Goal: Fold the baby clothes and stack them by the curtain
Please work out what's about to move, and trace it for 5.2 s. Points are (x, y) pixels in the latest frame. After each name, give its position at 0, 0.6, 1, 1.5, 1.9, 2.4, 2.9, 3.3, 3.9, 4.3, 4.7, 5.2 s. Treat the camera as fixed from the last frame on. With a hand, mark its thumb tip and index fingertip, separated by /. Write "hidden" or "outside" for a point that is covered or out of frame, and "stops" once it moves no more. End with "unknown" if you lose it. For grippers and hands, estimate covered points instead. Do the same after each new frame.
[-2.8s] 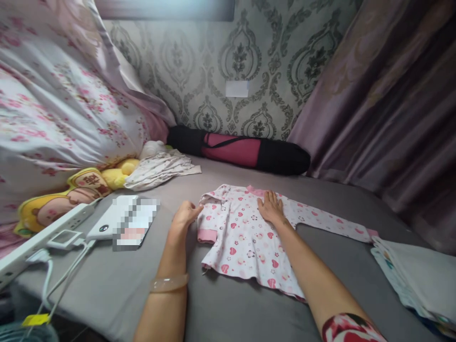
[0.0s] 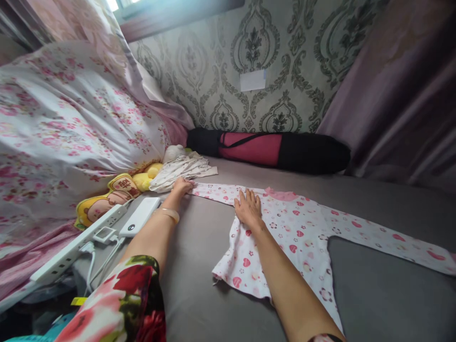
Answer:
left hand: (194, 186)/(192, 184) (217, 185)/(219, 182) (242, 198)/(240, 191) (218, 190)/(213, 183) (209, 188)/(204, 181) (227, 189)/(230, 182) (247, 197)/(249, 190) (248, 199)/(250, 191) (246, 198)/(248, 192) (239, 203)/(241, 197) (231, 253)/(226, 251) (224, 271)/(231, 254)
right hand: (236, 200)/(241, 190) (245, 200)/(244, 191) (245, 199)/(244, 191) (247, 202)/(244, 191) (246, 202)/(244, 191) (245, 203)/(244, 191) (253, 195)/(255, 188) (256, 194)/(263, 188) (265, 198)/(263, 193) (313, 247)/(303, 233) (331, 307)/(326, 290) (342, 318)/(334, 319)

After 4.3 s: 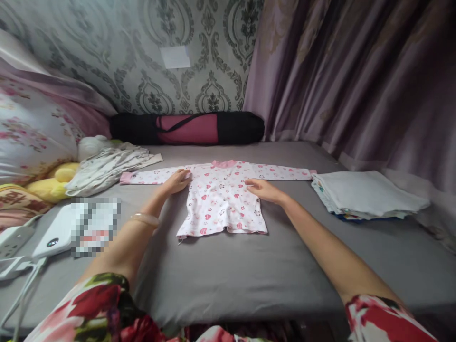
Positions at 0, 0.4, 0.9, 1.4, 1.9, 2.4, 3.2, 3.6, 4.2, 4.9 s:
left hand: (190, 178)/(192, 173) (189, 214)/(186, 217) (185, 228)/(189, 216) (184, 215)/(186, 211) (175, 228)/(174, 230) (174, 237)/(177, 236) (220, 218)/(215, 201) (221, 222)/(216, 203) (229, 253)/(240, 231) (181, 207)/(179, 211)
right hand: (247, 188)/(241, 183) (259, 216)/(257, 210) (264, 218)/(261, 222) (263, 222)/(258, 221) (271, 228)/(258, 223) (271, 229)/(270, 232) (223, 203)/(226, 188) (251, 190)/(253, 180) (253, 227)/(242, 214) (221, 184)/(226, 175)

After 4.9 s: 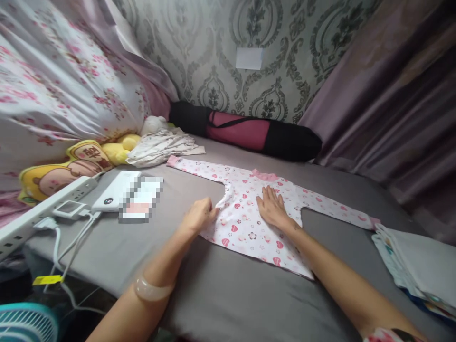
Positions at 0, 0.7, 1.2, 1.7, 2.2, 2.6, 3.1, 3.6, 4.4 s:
left hand: (216, 209)/(212, 212) (214, 214)/(220, 204) (213, 219)/(220, 215) (212, 222)/(216, 215) (217, 222)/(214, 216) (219, 230)/(219, 216) (220, 205)/(215, 209) (227, 207)/(223, 197) (214, 220)/(203, 226)
right hand: (259, 198)/(264, 189) (234, 198)/(235, 187) (225, 191)/(226, 181) (225, 192)/(228, 182) (213, 255)/(213, 228) (282, 269)/(268, 247) (309, 264)/(297, 257) (300, 221)/(300, 227) (315, 260)/(306, 257)

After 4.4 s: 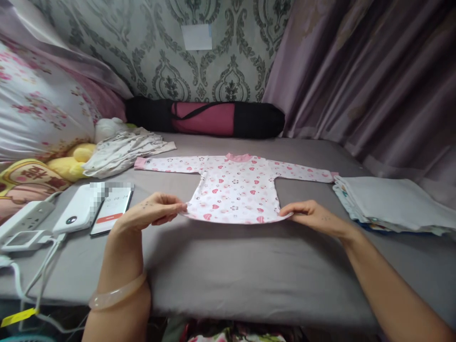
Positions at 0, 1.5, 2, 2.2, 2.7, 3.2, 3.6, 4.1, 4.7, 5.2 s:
left hand: (189, 206)/(181, 216) (224, 231)/(229, 208) (236, 196)/(235, 186) (236, 183)/(233, 173) (235, 164)/(233, 157) (231, 161)/(229, 154) stops
right hand: (285, 216)/(279, 217) (253, 246)/(236, 227) (245, 198)/(244, 185) (240, 185)/(241, 175) (237, 166)/(239, 159) (238, 162)/(239, 156) (252, 167)/(256, 160) (266, 167)/(272, 162) (314, 166)/(317, 162) (315, 172)/(320, 171)

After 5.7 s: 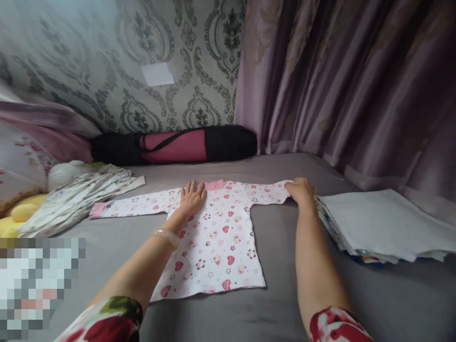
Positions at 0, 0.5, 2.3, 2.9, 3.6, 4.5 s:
left hand: (204, 191)/(203, 184) (242, 192)/(248, 191) (205, 185)/(208, 187) (204, 191)/(203, 191) (190, 189)/(188, 194) (184, 193)/(186, 187)
right hand: (289, 185)/(290, 187) (291, 173)/(291, 174) (227, 178)/(229, 173) (255, 167)/(248, 167) (235, 188)/(235, 181) (230, 194)/(235, 183)

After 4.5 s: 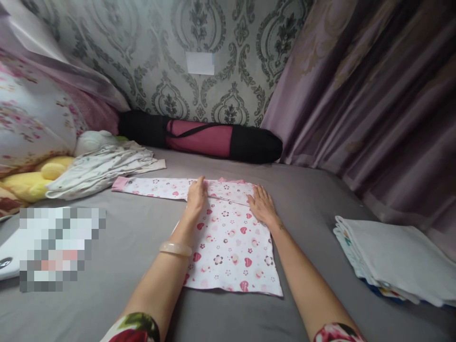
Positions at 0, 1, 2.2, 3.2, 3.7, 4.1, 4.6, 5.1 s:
left hand: (205, 185)/(207, 180) (211, 196)/(214, 185) (210, 191)/(213, 190) unknown
right hand: (249, 196)/(254, 186) (216, 196)/(218, 185) (248, 207)/(250, 194) (294, 321)/(277, 307) (218, 232)/(222, 213) (183, 258)/(187, 231) (150, 322)/(135, 286) (201, 191)/(195, 191)

